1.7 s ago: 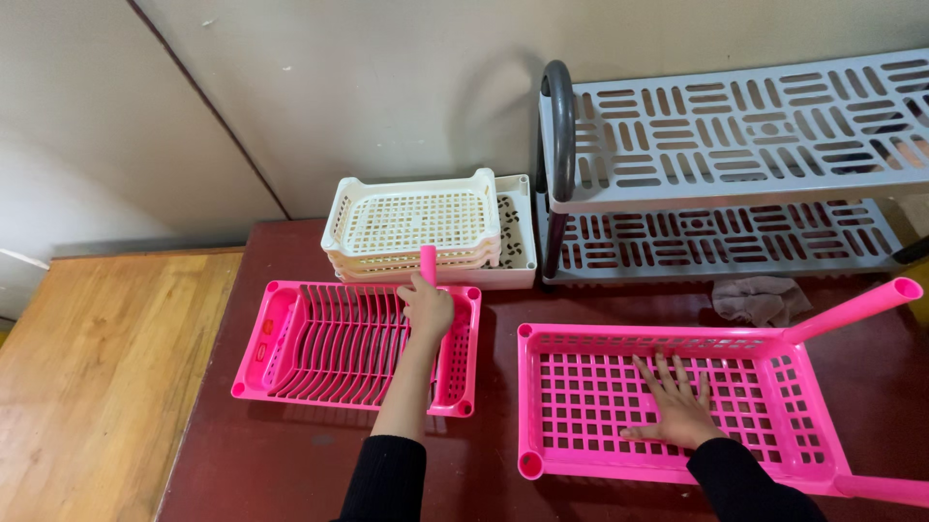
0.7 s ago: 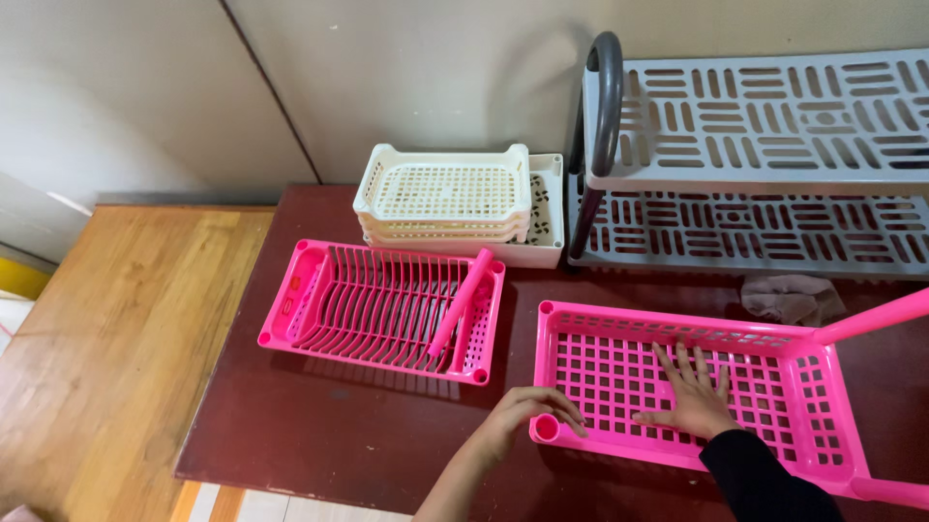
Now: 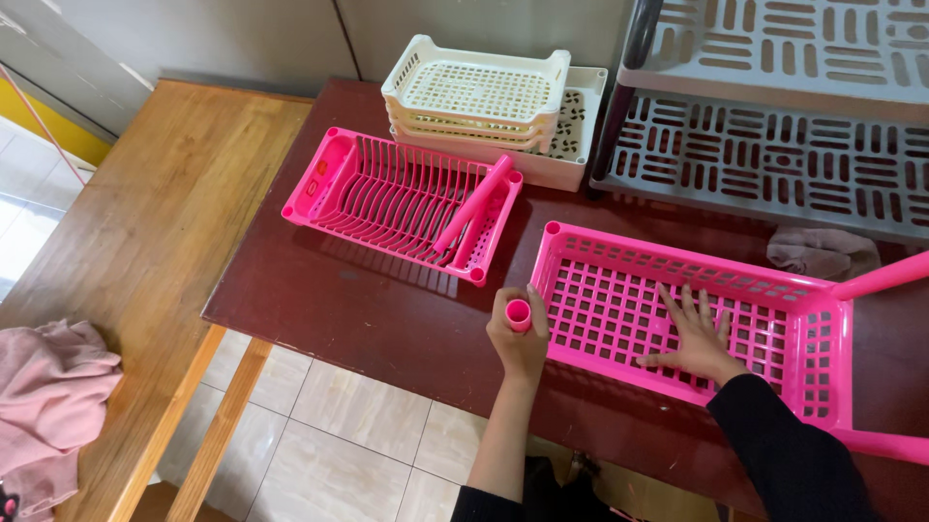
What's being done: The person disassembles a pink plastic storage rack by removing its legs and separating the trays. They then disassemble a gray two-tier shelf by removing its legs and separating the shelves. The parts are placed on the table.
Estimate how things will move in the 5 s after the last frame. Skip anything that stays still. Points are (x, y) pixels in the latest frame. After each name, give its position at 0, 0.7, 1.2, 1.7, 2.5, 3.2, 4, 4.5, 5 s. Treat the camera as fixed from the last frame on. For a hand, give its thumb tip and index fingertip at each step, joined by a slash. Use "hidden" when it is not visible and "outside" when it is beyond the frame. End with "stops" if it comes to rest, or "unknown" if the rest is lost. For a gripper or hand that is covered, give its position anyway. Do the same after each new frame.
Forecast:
pink tube leg: (518, 322) (506, 319) (517, 318) (518, 309) (517, 298) (526, 295) (523, 302) (525, 300) (531, 287)
left hand: (536, 289)/(525, 297) (539, 308)/(534, 324) (509, 289)/(527, 315) (538, 288)/(532, 316) (524, 270)/(530, 298) (539, 283)/(538, 303) (541, 282)/(539, 307) (541, 277)/(540, 303) (539, 279)/(539, 293)

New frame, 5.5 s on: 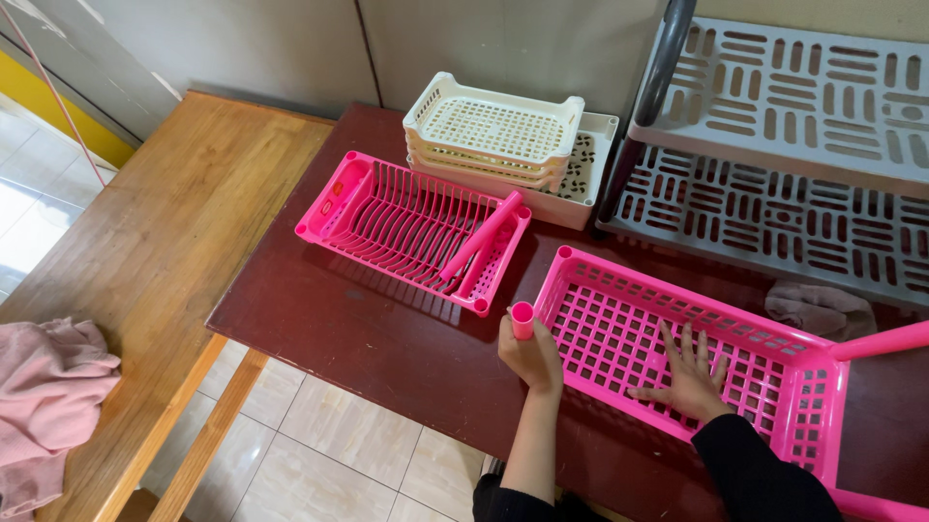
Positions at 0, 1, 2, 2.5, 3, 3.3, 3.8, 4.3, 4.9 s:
pink tube leg: (523, 326) (515, 336) (537, 285) (453, 251) (437, 267) stops
pink tube leg: (884, 507) (884, 507) (884, 507) (884, 507) (884, 507) (884, 507) (884, 507) (909, 481) (912, 474)
pink lattice basket tray: (682, 360) (682, 360) (682, 360) (682, 360) (682, 360) (682, 360) (682, 360) (682, 360) (658, 363)
left hand: (521, 310)/(531, 325) (520, 310)/(530, 331) (545, 278)/(534, 263) (471, 257)/(456, 217) (565, 271)/(562, 236) (639, 369)/(648, 330) (638, 365)/(643, 323) (683, 368)/(670, 324) (736, 470)/(753, 406)
right hand: (628, 397)/(664, 324) (621, 399)/(659, 326) (619, 398)/(659, 323) (628, 406)/(667, 330) (621, 400)/(662, 326) (644, 378)/(660, 341) (840, 422)/(900, 465) outside/(908, 461) (896, 438)/(902, 476)

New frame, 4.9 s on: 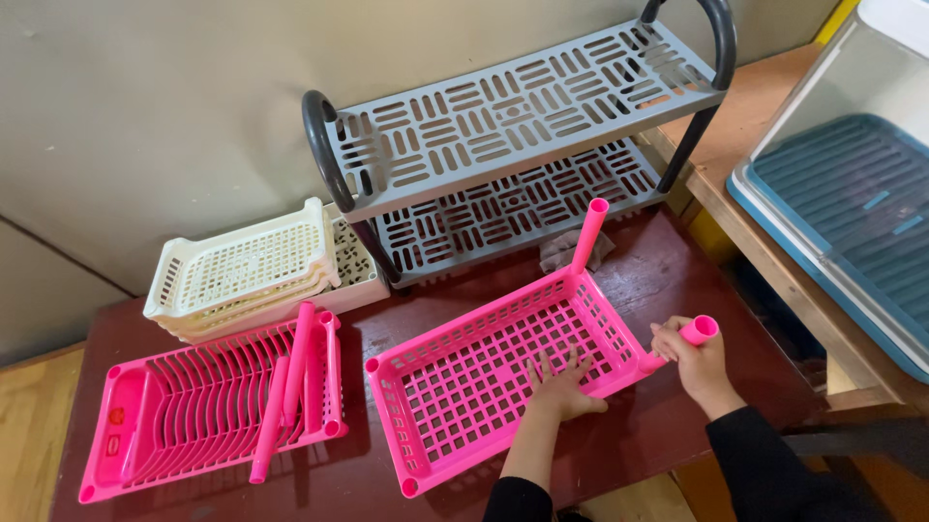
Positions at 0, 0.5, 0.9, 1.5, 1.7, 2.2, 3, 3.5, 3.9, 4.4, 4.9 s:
pink tube leg: (678, 342) (678, 342) (674, 340) (676, 344) (662, 365) (584, 334) (492, 349) (320, 346) (303, 369) (307, 378) (307, 378)
left hand: (606, 413)/(590, 354) (604, 408)/(593, 353) (601, 408)/(593, 351) (600, 410)/(595, 351) (602, 410)/(595, 353) (617, 388)/(587, 336) (448, 355)/(382, 341) (318, 363)/(303, 357) (308, 396)/(262, 381) (413, 369)/(393, 332) (515, 361)/(483, 311)
right hand: (654, 325)/(672, 349) (650, 325)/(674, 348) (666, 312)/(664, 333) (655, 323)/(665, 349) (640, 339)/(647, 356) (610, 309)/(608, 324) (521, 340)/(518, 339) (449, 325)/(433, 339) (465, 349)/(458, 357) (514, 338)/(504, 340) (588, 262)/(648, 249)

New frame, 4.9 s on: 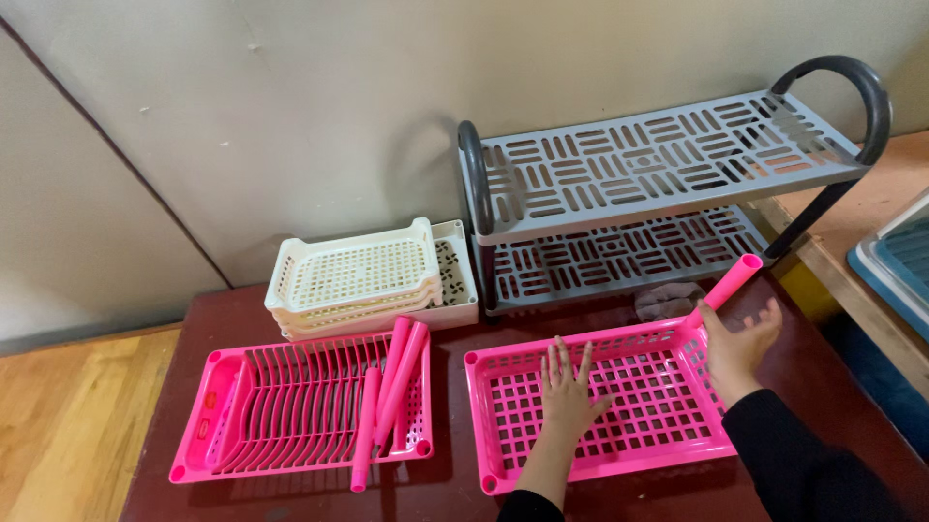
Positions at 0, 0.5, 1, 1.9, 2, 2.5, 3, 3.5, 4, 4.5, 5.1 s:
pink tube leg: (724, 290) (723, 286) (725, 287) (728, 287) (728, 288) (732, 285) (736, 290) (743, 292) (745, 296) (699, 328) (647, 353)
left hand: (613, 398)/(586, 342) (648, 396)/(597, 332) (646, 401)/(596, 335) (645, 402)/(595, 336) (643, 404)/(594, 338) (645, 403)/(598, 336) (647, 405)/(601, 336) (647, 405)/(602, 336) (647, 404)/(602, 335) (649, 400)/(600, 333) (591, 377)/(600, 349)
right hand: (703, 308)/(770, 303) (709, 268)/(711, 274) (706, 265)/(709, 288) (711, 264)/(708, 290) (718, 261)/(711, 283) (699, 272)/(722, 291) (704, 297)/(731, 309) (707, 296)/(736, 310) (723, 279)/(726, 293) (713, 298)/(688, 320) (663, 372)/(645, 368)

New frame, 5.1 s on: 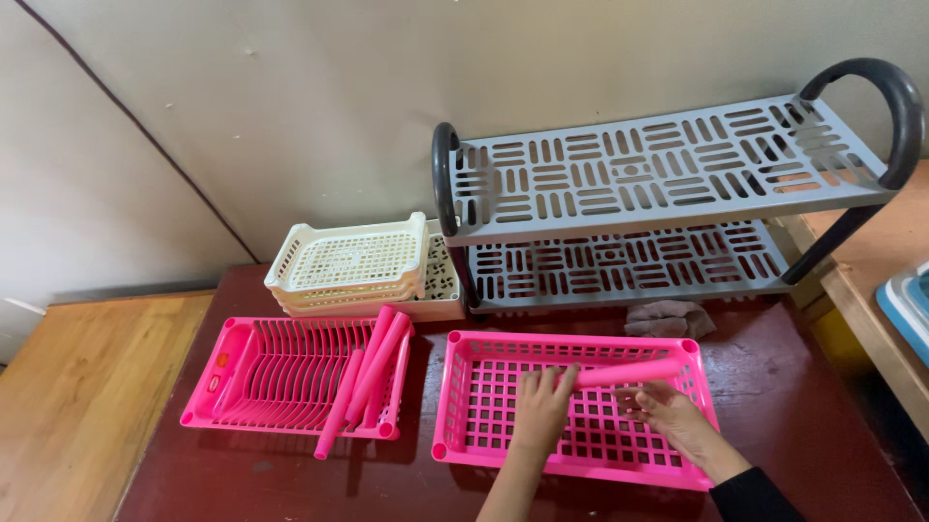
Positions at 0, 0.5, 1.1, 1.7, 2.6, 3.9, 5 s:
pink tube leg: (617, 374) (367, 394) (360, 365) (363, 360) (332, 354) hidden hidden
pink lattice basket tray: (575, 406) (575, 406) (575, 406) (575, 406) (486, 400) (274, 378) (293, 367)
left hand: (560, 390)/(570, 363) (347, 408)/(337, 384) (354, 390)/(327, 373) (350, 383)/(342, 367) (318, 381)/(332, 370) (345, 367)/(332, 334) (453, 212)/(431, 194)
right hand: (640, 394)/(626, 387) (564, 444)/(571, 411) (583, 442)/(586, 421) (581, 444)/(591, 428) (498, 481)/(479, 457) (389, 435)/(395, 409) (620, 267)/(640, 216)

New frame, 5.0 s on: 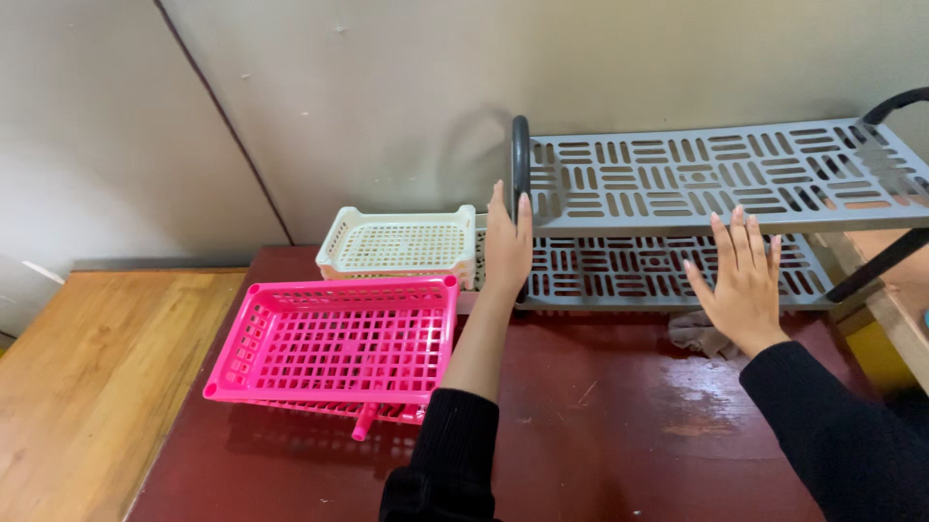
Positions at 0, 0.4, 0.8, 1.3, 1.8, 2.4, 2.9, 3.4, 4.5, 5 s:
black curved handle: (520, 151) (510, 157) (508, 151) (504, 143) (416, 165) (416, 248) stops
black curved handle: (907, 99) (907, 99) (907, 99) (907, 99) (907, 99) (907, 99) (907, 99) (907, 99) (791, 152) (653, 207)
left hand: (523, 203)/(498, 186) (510, 180)/(509, 189) (503, 166)/(505, 176) (498, 151)/(502, 185) (415, 174)/(430, 189) (477, 207)/(431, 197) (614, 244)/(654, 196) (609, 246)/(641, 207) (617, 246)/(640, 202) (611, 238)/(574, 219)
right hand: (683, 268)/(707, 220) (687, 264)/(695, 221) (679, 269)/(694, 222) (677, 271)/(693, 222) (676, 271)/(693, 222) (677, 270)/(696, 221) (749, 245)/(766, 217) (893, 209)/outside (850, 197)/(850, 194) (721, 246)/(706, 222)

